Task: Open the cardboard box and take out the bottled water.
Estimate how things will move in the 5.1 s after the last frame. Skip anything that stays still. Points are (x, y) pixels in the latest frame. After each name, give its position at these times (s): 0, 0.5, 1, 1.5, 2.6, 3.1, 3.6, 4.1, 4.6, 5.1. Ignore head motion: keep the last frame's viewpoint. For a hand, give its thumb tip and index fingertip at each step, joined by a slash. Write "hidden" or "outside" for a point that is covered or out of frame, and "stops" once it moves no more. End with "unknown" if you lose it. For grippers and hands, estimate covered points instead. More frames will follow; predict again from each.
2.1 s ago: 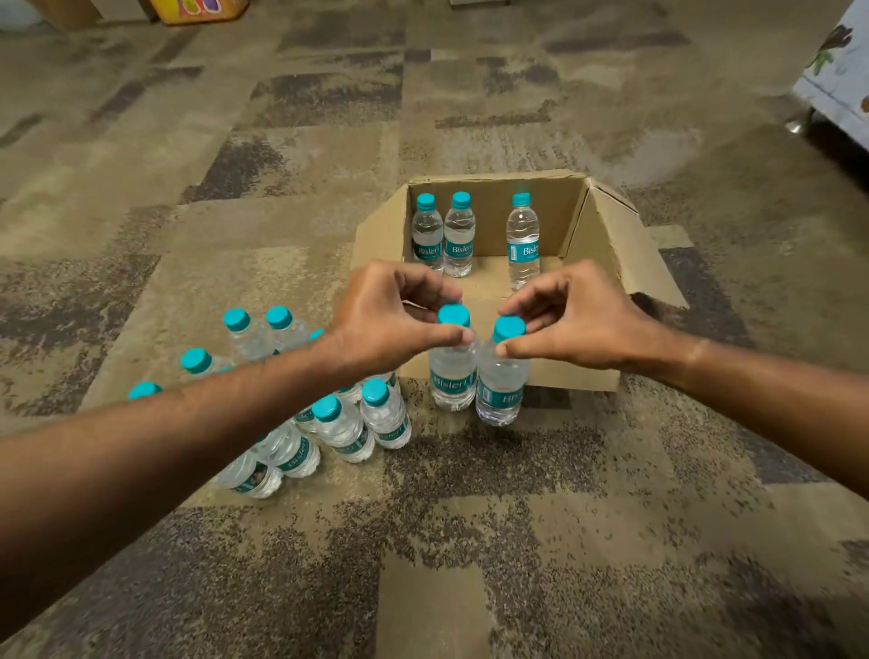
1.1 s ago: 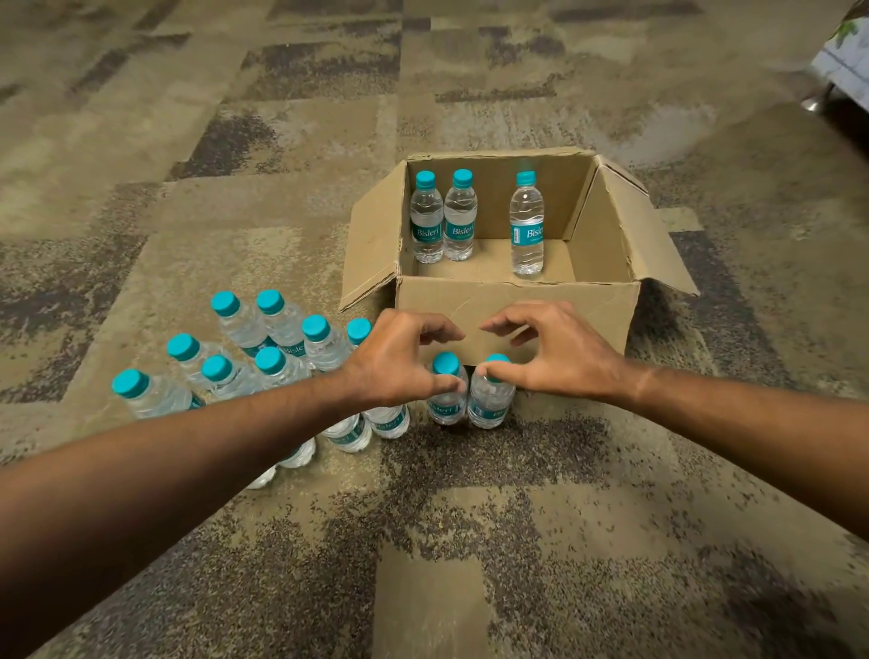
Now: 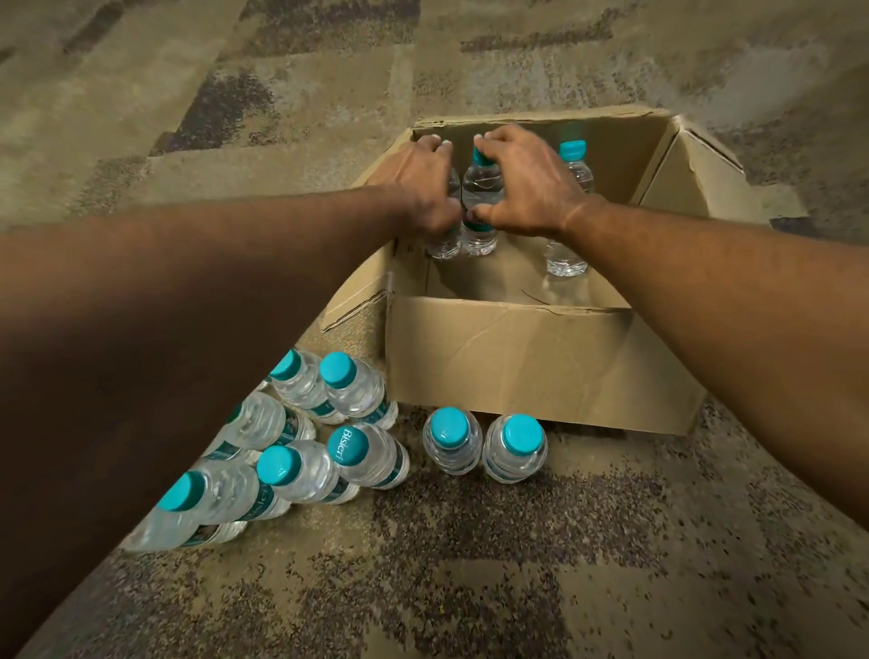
small water bottle with teal cap: (445, 234) (451, 212) (477, 222) (663, 85) (607, 460) (591, 444) (584, 431) stops
small water bottle with teal cap: (479, 201) (494, 213) (535, 229) (690, 141) (659, 453) (657, 441) stops
small water bottle with teal cap: (570, 204) (570, 204) (570, 204) (570, 204) (570, 204) (570, 204) (570, 204) (570, 204) (567, 224) (577, 224)
left hand: (453, 198)/(439, 144) (455, 174)/(445, 140) (486, 197)/(466, 166) (643, 68)/(604, 18) (638, 468)/(627, 413) (632, 446)/(623, 379) (617, 318)/(556, 169) (579, 251)/(515, 124) (574, 245)/(507, 119) (581, 250)/(506, 124)
right hand: (470, 211)/(484, 133) (492, 195)/(495, 156) (523, 203)/(544, 159) (702, 102)/outside (680, 469)/(667, 413) (657, 446)/(646, 371) (613, 280)/(645, 183) (553, 215)/(594, 131) (545, 169)/(571, 137) (572, 183)/(596, 151)

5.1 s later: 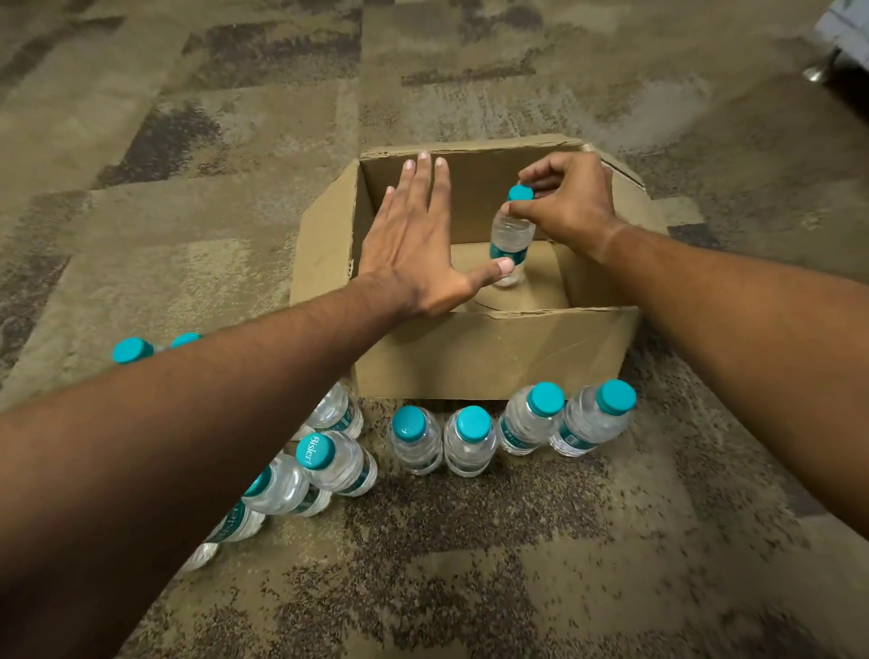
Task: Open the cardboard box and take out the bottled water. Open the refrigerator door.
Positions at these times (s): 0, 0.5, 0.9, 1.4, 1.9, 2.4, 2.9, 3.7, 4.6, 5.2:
small water bottle with teal cap: (512, 238) (724, 174) outside (693, 419) (668, 422) (660, 412) (660, 412) (660, 412) (660, 412) hidden
left hand: (511, 260)/(440, 155) (638, 258)/(560, 114) (745, 301)/(661, 129) (710, 317)/(644, 158) (699, 333)/(631, 176) (649, 318)/(578, 159) (866, 98)/outside unknown
right hand: (503, 203)/(521, 175) (681, 134)/(703, 92) (841, 296)/(838, 241) (696, 402)/(692, 363) (675, 411)/(668, 364) (634, 299)/(685, 191) (761, 96)/outside unknown

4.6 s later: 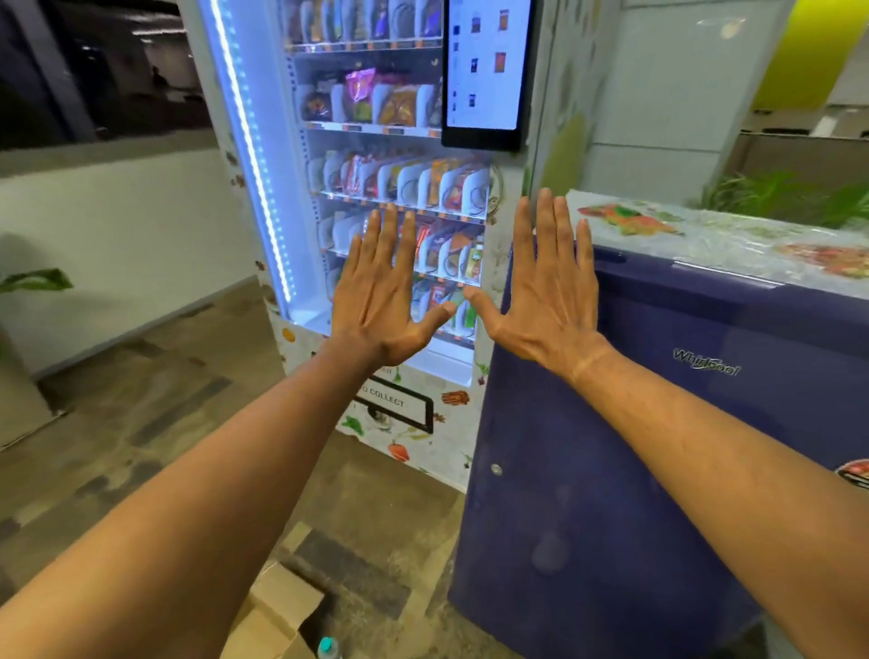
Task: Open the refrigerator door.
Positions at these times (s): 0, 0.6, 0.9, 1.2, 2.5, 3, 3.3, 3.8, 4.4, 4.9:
dark blue refrigerator door: (638, 469) (638, 469) (613, 462) (602, 461) outside outside outside outside outside outside
left hand: (459, 297)/(410, 214) (492, 268)/(472, 201) (472, 280)/(468, 213) (459, 287)/(458, 221) outside outside outside outside outside outside
right hand: (475, 283)/(535, 201) (501, 280)/(565, 237) (504, 289)/(566, 250) (494, 281)/(555, 264) unknown

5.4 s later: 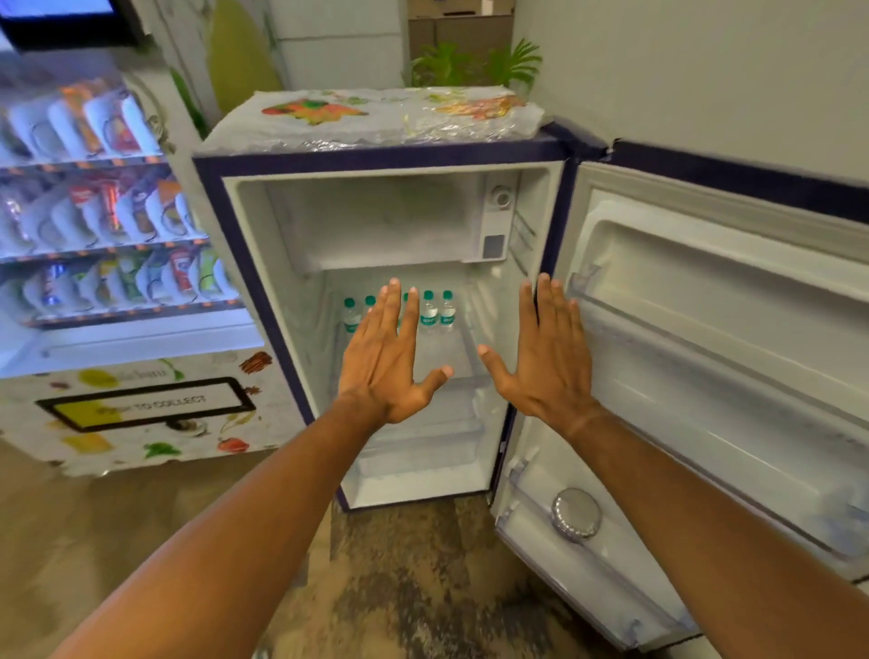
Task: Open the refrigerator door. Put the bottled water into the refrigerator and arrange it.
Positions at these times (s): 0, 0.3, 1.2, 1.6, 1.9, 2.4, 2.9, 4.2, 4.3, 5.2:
small water bottle with teal cap: (352, 318) (352, 318) (352, 318) (352, 318) (352, 318) (354, 321) (358, 325) (353, 364) (353, 364) (362, 360)
small water bottle with teal cap: (369, 310) (369, 310) (369, 310) (369, 310) (369, 310) (371, 319) (375, 321) (375, 369) (374, 370) (370, 377)
left hand: (449, 363)/(404, 291) (390, 379)/(348, 324) (386, 355)/(365, 319) (377, 330)/(354, 307) (358, 318)/(343, 296) (359, 307)/(348, 299) (360, 311)/(350, 305) (355, 354)/(347, 347) (355, 354)/(347, 347) (392, 311)/(376, 304)
right hand: (479, 347)/(525, 287) (409, 368)/(443, 314) (380, 339)/(390, 309) (372, 323)/(379, 297) (365, 311)/(370, 289) (365, 303)/(369, 290) (365, 310)/(373, 296) (367, 357)/(370, 344) (365, 358)/(370, 345) (401, 311)/(413, 299)

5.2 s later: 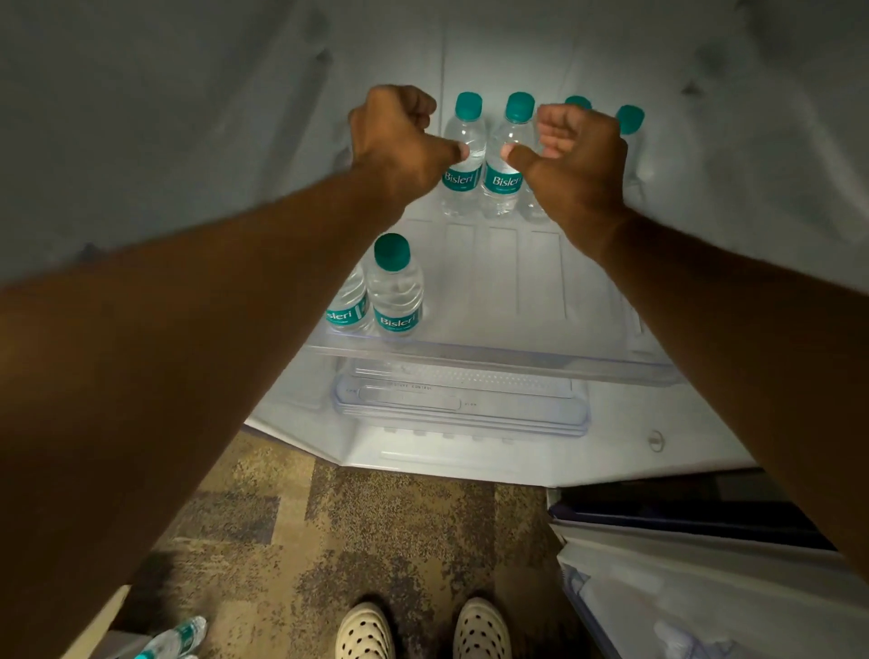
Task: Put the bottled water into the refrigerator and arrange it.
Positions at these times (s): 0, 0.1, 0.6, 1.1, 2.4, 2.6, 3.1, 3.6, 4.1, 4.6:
small water bottle with teal cap: (463, 155) (463, 155) (464, 160) (471, 178) (470, 299) stops
small water bottle with teal cap: (508, 156) (508, 156) (507, 161) (520, 184) (526, 301) stops
small water bottle with teal cap: (557, 156) (557, 156) (557, 156) (557, 156) (557, 156) (557, 156) (557, 156) (557, 156) (582, 167) (587, 172)
small water bottle with teal cap: (623, 152) (623, 152) (623, 152) (623, 152) (623, 152) (623, 152) (623, 152) (623, 152) (601, 171) (605, 179)
left hand: (475, 133)/(434, 105) (477, 124)/(438, 97) (483, 115)/(462, 88) (492, 132)/(471, 110) (495, 269)/(475, 244) (495, 271)/(474, 242) (528, 255)/(490, 196) (588, 155)/(554, 85) (591, 128)/(575, 92) (592, 132)/(574, 107)
right hand: (501, 138)/(540, 108) (507, 133)/(544, 100) (504, 115)/(528, 81) (515, 146)/(544, 110) (522, 276)/(542, 230) (519, 283)/(538, 233) (547, 249)/(571, 200) (583, 153)/(646, 113) (605, 128)/(636, 101) (608, 132)/(639, 117)

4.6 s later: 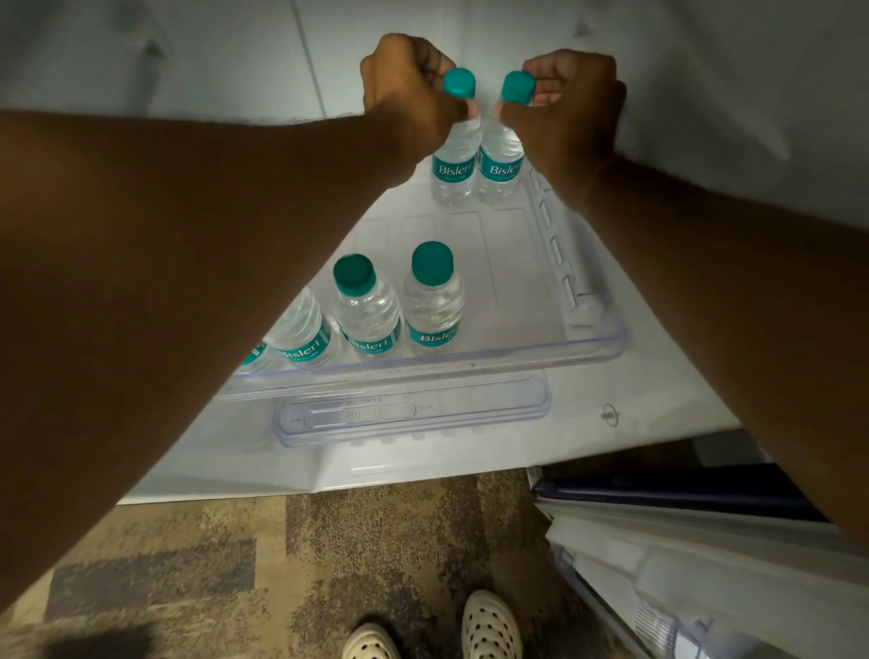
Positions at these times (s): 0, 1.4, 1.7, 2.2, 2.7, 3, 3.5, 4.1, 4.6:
small water bottle with teal cap: (456, 144) (529, 292) (527, 306) (528, 308) (530, 297) (530, 297) (530, 297) hidden hidden
small water bottle with teal cap: (505, 144) (593, 300) (592, 305) (590, 306) (593, 312) (593, 312) (593, 312) hidden hidden
left hand: (478, 93)/(448, 67) (564, 242)/(538, 213) (554, 263)/(528, 230) (552, 267)/(527, 231) (562, 295)/(545, 192) (542, 355)/(482, 205) (369, 547)/(232, 384) outside outside
right hand: (497, 90)/(529, 68) (580, 249)/(619, 215) (578, 261)/(619, 225) (590, 268)/(628, 230) (575, 267)/(642, 198) (523, 318)/(607, 200) (328, 484)/(399, 310) outside outside

